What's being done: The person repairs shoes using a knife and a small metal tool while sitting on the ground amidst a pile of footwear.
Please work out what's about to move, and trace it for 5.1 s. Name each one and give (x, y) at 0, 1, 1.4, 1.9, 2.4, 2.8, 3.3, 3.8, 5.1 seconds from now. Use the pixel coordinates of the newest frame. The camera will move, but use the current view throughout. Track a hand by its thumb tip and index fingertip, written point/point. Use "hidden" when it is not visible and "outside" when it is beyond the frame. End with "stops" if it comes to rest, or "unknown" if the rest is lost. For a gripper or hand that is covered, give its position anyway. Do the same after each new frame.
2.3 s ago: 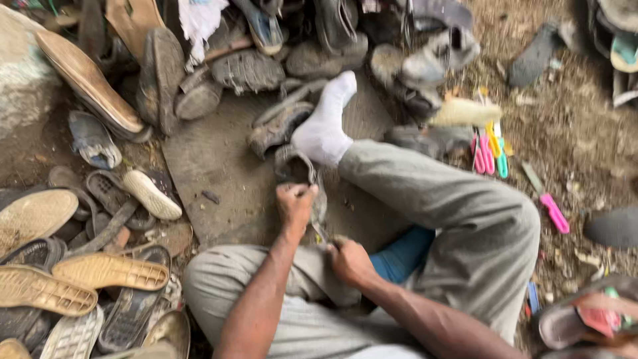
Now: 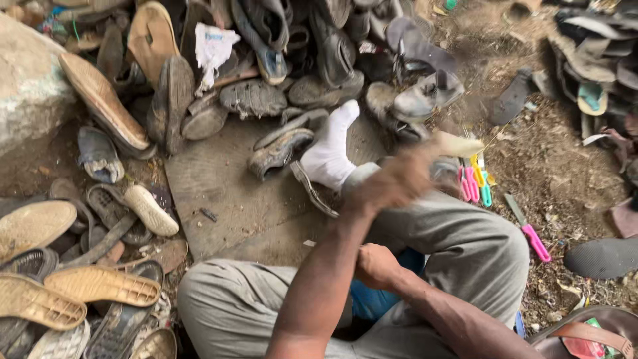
blue-handled knife: hidden (341, 223) (342, 219) (344, 245) (307, 206) (311, 212) (309, 216) (323, 228) (333, 234)
dusty black shoe with brown-edged sole: (280, 153) (280, 153) (279, 181) (292, 190) (289, 193) (289, 192) (294, 189) (310, 195) (332, 195)
left hand: (411, 166)/(413, 155) (257, 179)/(235, 159) (262, 182)/(251, 191) (291, 208)/(288, 209) (288, 211)/(287, 211) (289, 208)/(287, 205) (292, 206)/(290, 203) (312, 206)/(309, 204) (320, 215)/(324, 200)
right hand: (355, 265)/(351, 262) (358, 235)/(348, 224) (360, 234)/(350, 223) (358, 260)/(347, 240) (321, 219)/(309, 203) (326, 236)/(313, 212) (322, 239)/(315, 215) (325, 237)/(323, 223) (332, 245)/(337, 227)

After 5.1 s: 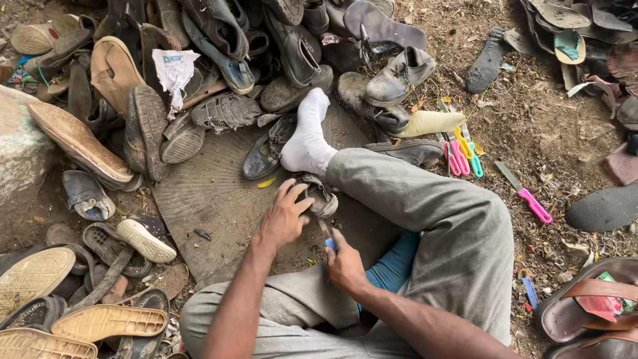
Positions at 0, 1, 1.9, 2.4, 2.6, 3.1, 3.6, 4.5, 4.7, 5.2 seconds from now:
blue-handled knife: (327, 235) (331, 231) (318, 211) (311, 229) (308, 223) (308, 245) (301, 202) (358, 181) (329, 214) (328, 243)
dusty black shoe with brown-edged sole: (315, 197) (284, 217) (296, 214) (288, 211) (291, 210) (287, 198) (273, 203) (287, 204) (289, 211) (293, 206)
left hand: (309, 219)/(311, 204) (313, 198)/(308, 198) (297, 188)/(292, 190) (306, 204)/(299, 200) (304, 205)/(298, 202) (302, 207)/(285, 203) (290, 211)/(279, 207) (311, 205)/(295, 202) (307, 205)/(296, 207) (301, 201)/(300, 207)
right hand: (327, 246)/(331, 227) (335, 233)/(331, 222) (320, 222)/(316, 207) (314, 236)/(316, 225) (311, 231)/(310, 219) (312, 258)/(312, 249) (310, 211)/(308, 199) (380, 183)/(383, 180) (339, 222)/(341, 225) (325, 239)/(330, 241)

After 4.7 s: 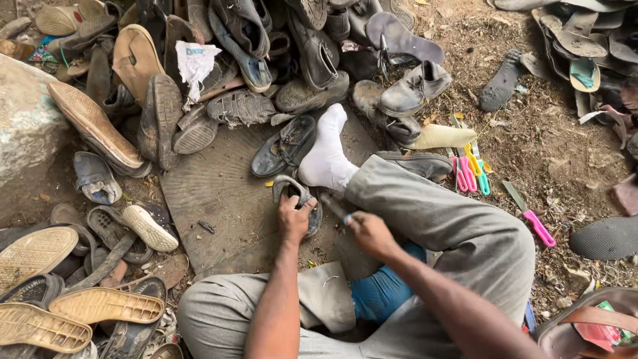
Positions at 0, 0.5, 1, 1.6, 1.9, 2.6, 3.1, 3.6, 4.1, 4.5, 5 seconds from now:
blue-handled knife: (337, 209) (332, 238) (330, 238) (320, 261) (311, 196) (309, 206) (314, 231) (330, 224) (350, 200) (347, 199) (335, 202)
dusty black shoe with brown-edged sole: (297, 202) (301, 199) (300, 196) (285, 203) (276, 209) (276, 216) (279, 222) (189, 226) hidden hidden hidden
thin brown shoe sole: hidden hidden hidden (311, 215) (311, 209) (311, 209) (311, 209) (311, 209) (318, 208) (3, 292) hidden
left hand: (315, 198)/(304, 200) (310, 194)/(308, 200) (304, 194)/(308, 194) (297, 199)/(280, 205) (291, 200)/(283, 183) (295, 198)/(290, 205) (288, 204)/(284, 211) (212, 202)/(205, 203) (315, 207)/(300, 210) (132, 261)/(138, 250) (251, 168)/(254, 173)
right hand: (346, 219)/(348, 222) (330, 234)/(334, 237) (329, 245)/(333, 247) (325, 269)/(329, 269) (328, 216)/(321, 199) (319, 222)/(310, 204) (322, 242)/(323, 243) (338, 240)/(328, 225) (358, 219)/(357, 203) (353, 218)/(350, 201) (342, 219)/(339, 204)

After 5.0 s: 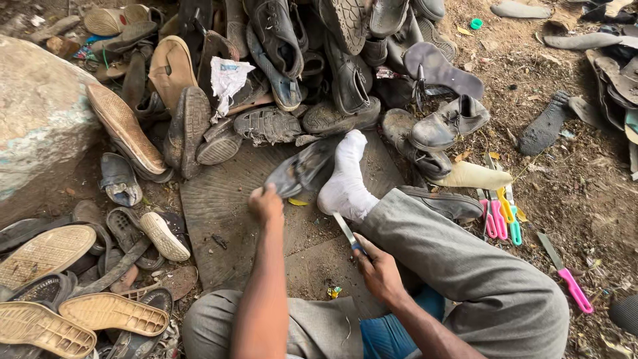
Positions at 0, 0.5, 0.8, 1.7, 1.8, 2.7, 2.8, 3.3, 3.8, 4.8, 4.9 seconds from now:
blue-handled knife: (349, 234) (351, 237) (345, 239) (347, 240) (346, 237) (346, 249) (339, 242) (328, 263) (329, 252) (334, 232) (334, 231)
black loafer with strap: (301, 170) (250, 236) (276, 237) (314, 234) (316, 231) (316, 229) (318, 226) (318, 221) (311, 217) (310, 198) (309, 198)
left hand: (268, 187)/(271, 192) (276, 238)/(271, 235) (278, 250)/(266, 235) (332, 239)/(319, 228) (332, 237)/(320, 230) (328, 229)/(320, 227) (328, 226)/(320, 225) (326, 222)/(318, 221) (326, 223)/(310, 218) (318, 200)/(308, 199) (319, 198)/(307, 199)
right hand: (355, 253)/(353, 236) (356, 257)/(355, 238) (352, 261)/(351, 241) (358, 262)/(353, 243) (358, 258)/(350, 237) (349, 262)/(345, 244) (344, 252)/(340, 239) (328, 264)/(328, 252) (331, 256)/(332, 244) (337, 242)/(333, 238) (340, 246)/(337, 233)

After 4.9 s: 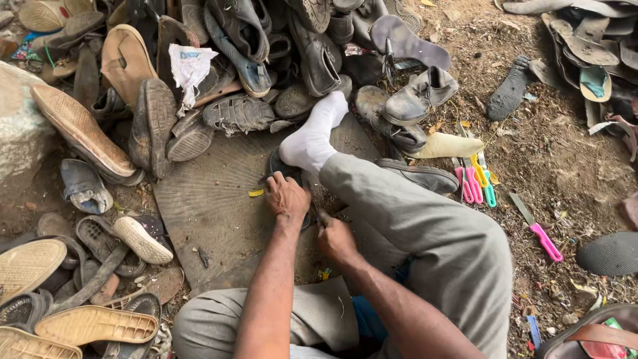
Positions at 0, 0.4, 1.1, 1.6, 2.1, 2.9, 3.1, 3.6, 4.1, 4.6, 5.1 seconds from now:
blue-handled knife: (318, 213) (315, 204) (315, 201) (316, 211) (319, 231) (310, 239) (318, 253) (318, 235) (330, 233) (331, 222) (327, 233)
black loafer with strap: (290, 182) (289, 187) (292, 187) (290, 191) (288, 190) (288, 185) (291, 187) (291, 188) (304, 187) stops
left hand: (300, 182)/(288, 184) (296, 179)/(287, 188) (296, 183)/(289, 194) (293, 186)/(287, 194) (287, 188)/(280, 192) (281, 186)/(281, 192) (288, 186)/(282, 189) (301, 198)/(287, 198) (320, 195)/(315, 191) (315, 194)/(312, 189) (310, 197)/(308, 191)
right hand: (326, 228)/(321, 215) (322, 211)/(313, 196) (325, 209)/(319, 201) (327, 224)/(319, 208) (325, 242)/(318, 223) (318, 247)/(314, 230) (319, 255)/(317, 235) (321, 246)/(320, 229) (331, 241)/(332, 232) (329, 229)/(335, 230) (324, 235)/(331, 231)

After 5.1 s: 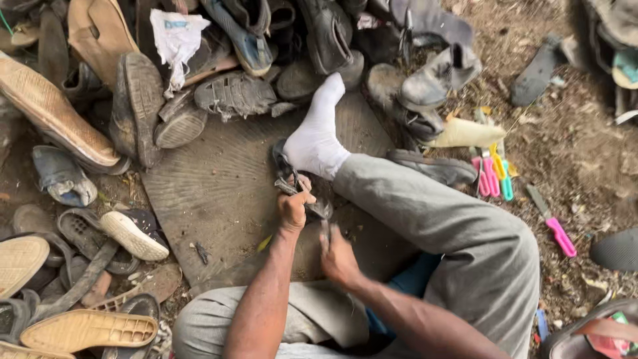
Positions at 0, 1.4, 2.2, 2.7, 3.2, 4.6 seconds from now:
blue-handled knife: (325, 229) (339, 233) (353, 229) (350, 222) (339, 213) (348, 233)
black loafer with strap: (300, 182) (301, 178) (294, 207) (293, 200) (294, 198) (287, 204)
left hand: (307, 194)/(305, 187) (312, 220)/(320, 192) (349, 203)/(334, 201) (335, 195)/(328, 195) (332, 190)/(327, 194) (312, 199)/(311, 197)
right hand: (323, 232)/(329, 227) (337, 246)/(340, 253) (349, 237)/(349, 241) (349, 233)/(349, 240) (334, 220)/(337, 227) (351, 246)/(350, 231)

